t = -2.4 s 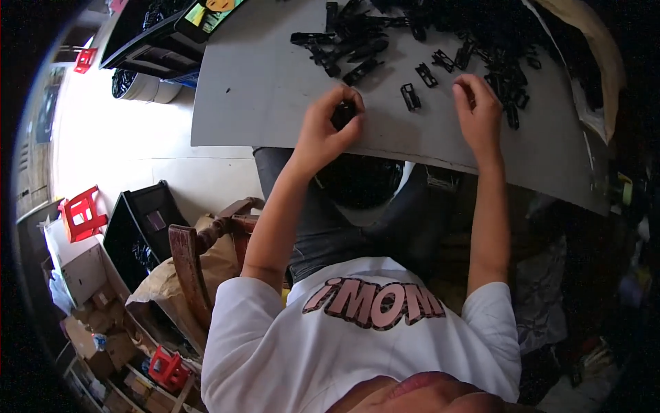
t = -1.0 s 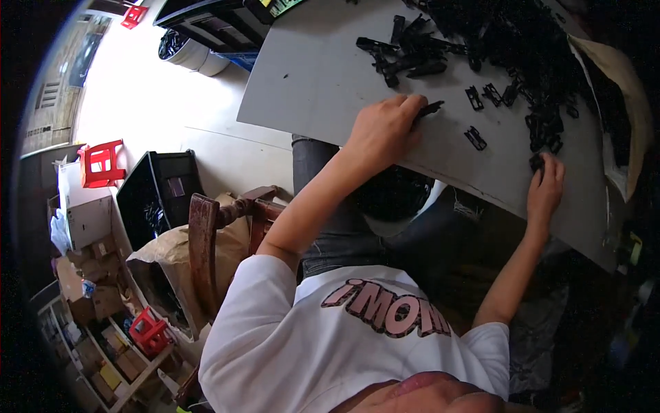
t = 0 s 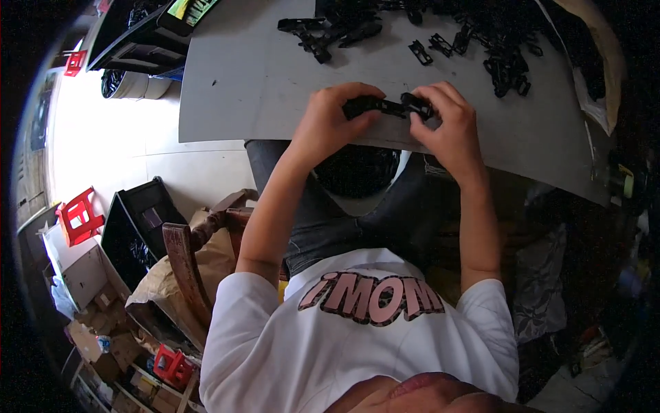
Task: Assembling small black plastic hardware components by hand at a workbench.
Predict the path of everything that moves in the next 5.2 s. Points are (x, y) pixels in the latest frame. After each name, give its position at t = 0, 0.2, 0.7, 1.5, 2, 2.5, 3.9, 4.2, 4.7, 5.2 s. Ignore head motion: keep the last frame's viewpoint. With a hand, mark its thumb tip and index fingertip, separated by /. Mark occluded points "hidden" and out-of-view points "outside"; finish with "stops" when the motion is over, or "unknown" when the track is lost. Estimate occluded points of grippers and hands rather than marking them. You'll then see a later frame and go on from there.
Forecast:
long black plastic latch body: (313, 46) (313, 46) (313, 46) (310, 50) (297, 71) (370, 96) (378, 99) (379, 103) (380, 103) (368, 96)
slotted black plastic clip: (421, 53) (421, 53) (421, 53) (429, 89) (436, 96) (436, 96) (413, 105) hidden hidden hidden
short black plastic cover: (418, 101) (410, 108) (397, 129) hidden hidden hidden hidden hidden hidden hidden
short black plastic cover: hidden hidden hidden hidden (500, 81) (524, 80) (419, 105) (408, 112) (401, 110) (387, 105)
left hand: (372, 113)/(378, 94) (376, 115)/(381, 96) (382, 127)/(387, 99) (325, 68)/(320, 51) (307, 72)/(305, 62) (366, 99)/(367, 88) (377, 110)/(381, 90) (388, 110)/(388, 93) (375, 107)/(384, 90) (364, 90)/(371, 82)
right hand: (418, 113)/(419, 93) (406, 117)/(403, 96) (391, 139)/(397, 128) (433, 93)/(439, 87) (492, 73)/(501, 74) (511, 75)/(528, 67) (416, 110)/(418, 90) (404, 119)/(402, 94) (389, 121)/(402, 118) (389, 105)/(395, 99)

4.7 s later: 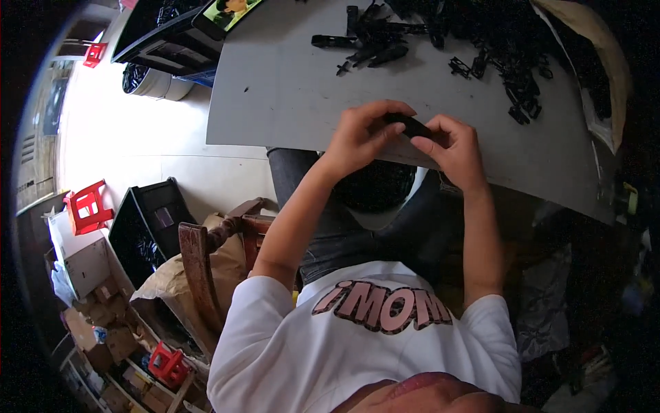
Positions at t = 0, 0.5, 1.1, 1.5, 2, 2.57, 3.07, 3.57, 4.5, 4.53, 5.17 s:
long black plastic latch body: (388, 55) (388, 55) (397, 57) (391, 93) (392, 102) (396, 111) (399, 114) (400, 122) (377, 123) (375, 124) hidden
slotted black plastic clip: (460, 68) (460, 68) (462, 115) (461, 125) (461, 125) (461, 124) (438, 128) hidden hidden hidden hidden
slotted black plastic clip: hidden hidden hidden hidden (479, 67) (479, 67) (479, 67) (479, 67) (484, 70) (485, 71) (461, 118)
short black plastic cover: (423, 131) (410, 125) hidden hidden hidden hidden hidden hidden hidden hidden hidden
short black plastic cover: (519, 115) (519, 115) (519, 115) (518, 112) (509, 129) (474, 122) (446, 127) (430, 130) (388, 138) (383, 139) hidden
left hand: (400, 126)/(408, 111) (391, 110)/(397, 102) (392, 71)/(396, 53) (398, 107)/(392, 68) (403, 114)/(394, 86) (398, 117)/(398, 99) (402, 121)/(409, 101) (407, 128)/(417, 102) (395, 109)/(382, 109) (394, 107)/(382, 107) (367, 65)/(369, 56)
right hand: (411, 140)/(423, 139) (412, 125)/(417, 120) (470, 111)/(471, 103) (509, 114)/(516, 109) (506, 125)/(513, 116) (471, 130)/(476, 113) (445, 135)/(447, 118) (417, 137)/(415, 114) (476, 77)/(484, 58) (481, 78)/(489, 58) (505, 102)/(511, 92)

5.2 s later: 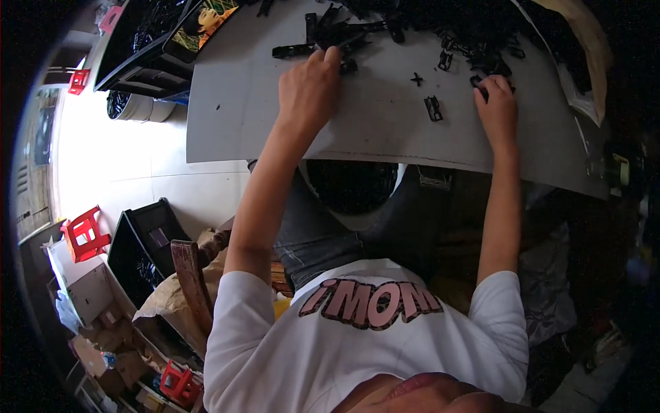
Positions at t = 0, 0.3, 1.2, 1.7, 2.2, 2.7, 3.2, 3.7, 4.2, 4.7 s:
long black plastic latch body: (338, 64) (347, 82) (367, 106) (371, 105) (373, 112) (367, 123) (348, 156) hidden hidden hidden
long black plastic latch body: (353, 45) (353, 45) (353, 45) (353, 45) (353, 45) (353, 45) (353, 45) (349, 47) (372, 97) (374, 115)
slotted black plastic clip: (433, 108) (433, 108) (398, 114) (402, 113) hidden hidden hidden hidden hidden hidden
slotted black plastic clip: (444, 60) (444, 60) (444, 60) (444, 60) (444, 60) (444, 60) (444, 60) (434, 102) (428, 109) (428, 109)
short black plastic cover: (481, 87) (473, 110) (403, 111) (406, 114) (405, 123) (393, 134) hidden hidden hidden hidden
short black plastic cover: hidden hidden hidden hidden hidden hidden hidden hidden (509, 103) (478, 121)
left hand: (329, 69)/(330, 60) (358, 90)/(360, 51) (376, 102)/(381, 90) (382, 102)/(383, 93) (388, 117)/(386, 99) (375, 130)/(383, 109) (355, 154)/(368, 137) (347, 76)/(355, 58) (360, 96)/(363, 78) (373, 117)/(374, 104)
right hand: (477, 86)/(482, 75) (468, 104)/(479, 95) (402, 116)/(404, 99) (402, 118)/(402, 98) (399, 128)/(399, 103) (385, 139)/(393, 147) (406, 114)/(411, 110) (439, 96)/(439, 88) (500, 98)/(508, 94) (487, 119)/(489, 113)

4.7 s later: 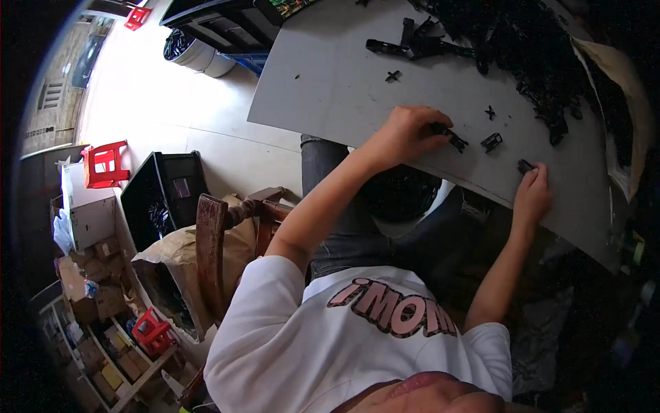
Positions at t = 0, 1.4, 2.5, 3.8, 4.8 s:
slotted black plastic clip: (492, 142) (492, 142) (464, 149) hidden hidden
short black plastic cover: (526, 167) (508, 154) (470, 155) hidden hidden
short black plastic cover: hidden hidden hidden (555, 156) (529, 157)
left hand: (443, 135)/(447, 124) (436, 145)/(446, 128) (445, 147)/(452, 130) (445, 127)/(447, 120) (485, 114)/(490, 109)
right hand: (535, 168)/(537, 162) (518, 166)/(518, 146) (465, 155)/(466, 133) (548, 148)/(552, 150) (529, 152)/(535, 142)

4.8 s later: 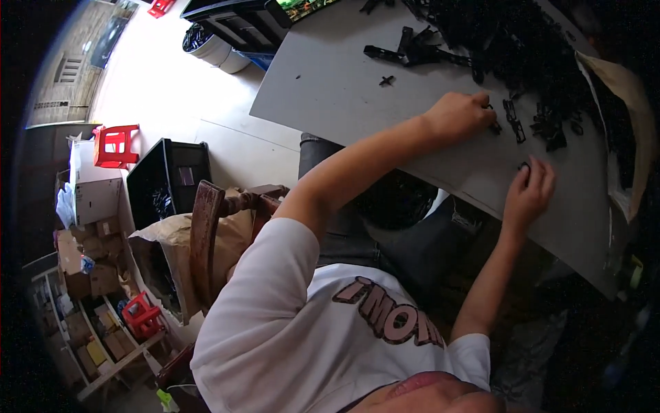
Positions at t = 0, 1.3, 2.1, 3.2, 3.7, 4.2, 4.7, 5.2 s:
long black plastic latch body: (384, 55) (384, 55) (390, 90) (427, 149) (433, 150) (438, 147) (425, 148) hidden
slotted black plastic clip: hidden hidden (483, 151) (483, 151) (489, 157) (454, 161) hidden hidden
slotted black plastic clip: (519, 131) (519, 131) (519, 131) (519, 131) (519, 131) (519, 131) (519, 131) (510, 142)
short black plastic cover: (525, 168) (502, 154) (520, 164) (520, 181) (492, 158) (459, 165) (442, 162) hidden
small black plastic cross: (494, 126) hidden (445, 136) stops
left hand: (481, 123)/(486, 118) (452, 121)/(464, 107) (391, 94)/(396, 82) (431, 152)/(433, 143) (439, 154)/(438, 142) (442, 153)/(446, 139) (431, 149)/(442, 140) (404, 90)/(403, 78)
right hand: (525, 163)/(531, 154) (498, 156)/(502, 147) (508, 177)/(516, 157) (520, 181)/(524, 163) (490, 161)/(496, 145) (450, 166)/(455, 146) (435, 169)/(440, 164) (514, 144)/(519, 138)

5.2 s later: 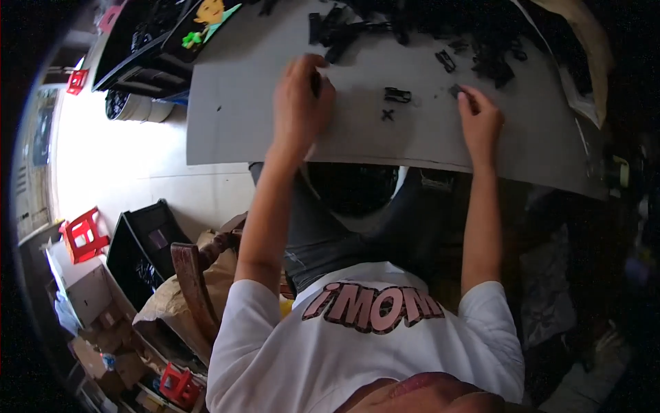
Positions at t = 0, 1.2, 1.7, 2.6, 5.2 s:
long black plastic latch body: (341, 45) (379, 120) (379, 120) (378, 122) hidden
slotted black plastic clip: (458, 93) (433, 111) (433, 111) (433, 111) hidden
short black plastic cover: hidden (501, 96) (488, 104) (470, 120) hidden
left hand: (331, 79)/(325, 67) (373, 133)/(368, 113) (373, 132)/(368, 112) (367, 134)/(363, 116) (355, 147)/(358, 132)
right hand: (462, 93)/(465, 84) (505, 97)/(510, 93) (492, 105)/(491, 95) (480, 115)/(480, 95) (503, 69)/(506, 58)

